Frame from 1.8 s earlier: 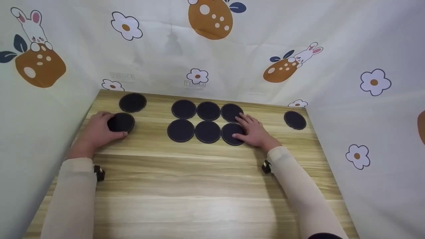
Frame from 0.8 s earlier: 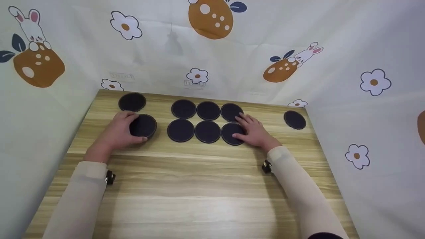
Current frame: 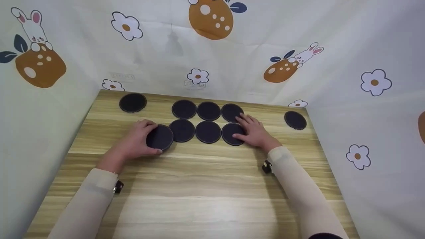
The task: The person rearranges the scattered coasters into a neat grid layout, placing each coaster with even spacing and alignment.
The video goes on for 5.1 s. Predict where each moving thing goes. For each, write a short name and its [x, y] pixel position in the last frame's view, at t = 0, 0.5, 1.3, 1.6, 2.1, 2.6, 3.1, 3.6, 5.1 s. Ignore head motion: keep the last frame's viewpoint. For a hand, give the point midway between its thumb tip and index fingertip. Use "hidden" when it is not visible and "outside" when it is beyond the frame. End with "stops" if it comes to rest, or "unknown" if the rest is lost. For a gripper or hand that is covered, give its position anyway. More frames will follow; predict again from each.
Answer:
round black coaster: [159, 137] [167, 144] [178, 152] [180, 154] stops
left hand: [157, 140] [165, 146] [175, 154] [178, 156] [178, 157] [178, 157] [178, 157] [179, 157] [166, 143]

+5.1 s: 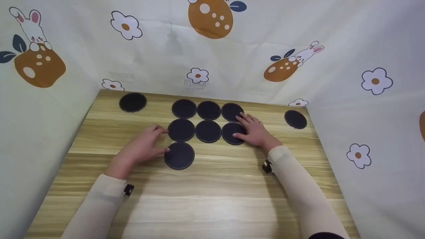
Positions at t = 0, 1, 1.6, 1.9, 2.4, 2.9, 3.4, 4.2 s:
round black coaster: [133, 102] [133, 102] [134, 101] [134, 100] [134, 100] [134, 101] [136, 103] [144, 102]
left hand: [166, 142] [141, 103] [131, 99] [130, 99] [129, 103] [130, 106] [131, 109] [141, 107]

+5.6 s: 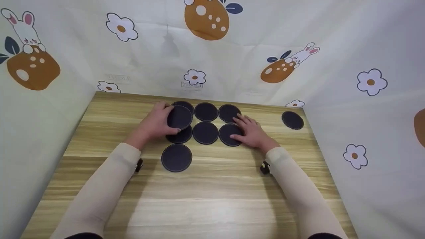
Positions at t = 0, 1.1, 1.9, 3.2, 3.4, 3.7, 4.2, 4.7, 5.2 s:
round black coaster: [179, 118] [201, 135] [207, 148] [207, 158] stops
left hand: [173, 120] [197, 138] [202, 149] [204, 161] stops

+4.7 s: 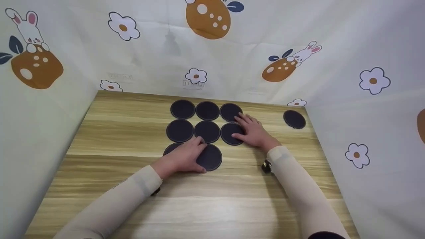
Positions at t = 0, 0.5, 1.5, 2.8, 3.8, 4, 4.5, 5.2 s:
left hand: [204, 160] [204, 159] [192, 145] [179, 145] [177, 148] stops
right hand: [231, 128] [231, 128] [238, 131] [250, 141] [256, 139] [267, 132] [291, 121] [291, 119]

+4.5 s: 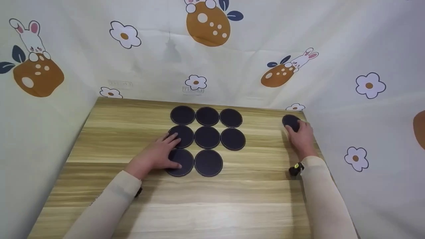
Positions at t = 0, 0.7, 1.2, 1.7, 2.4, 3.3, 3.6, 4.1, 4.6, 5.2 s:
round black coaster: [292, 123] [292, 123] [292, 122] [291, 123] [286, 127] [272, 132] [267, 136] [259, 140] [251, 146] [245, 153]
right hand: [290, 125] [290, 123] [288, 124] [287, 126] [283, 129] [268, 135] [263, 138] [254, 144] [247, 150] [239, 157]

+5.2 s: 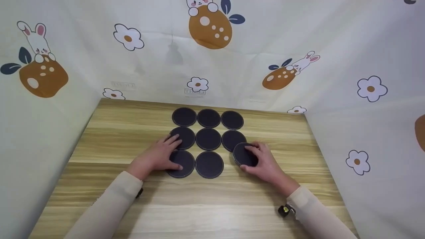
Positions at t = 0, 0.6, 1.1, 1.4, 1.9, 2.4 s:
round black coaster: [246, 155] [239, 159] [237, 160] [237, 162] [237, 165] hidden
right hand: [240, 159] [233, 163] [232, 164] [232, 166] [231, 168] unknown

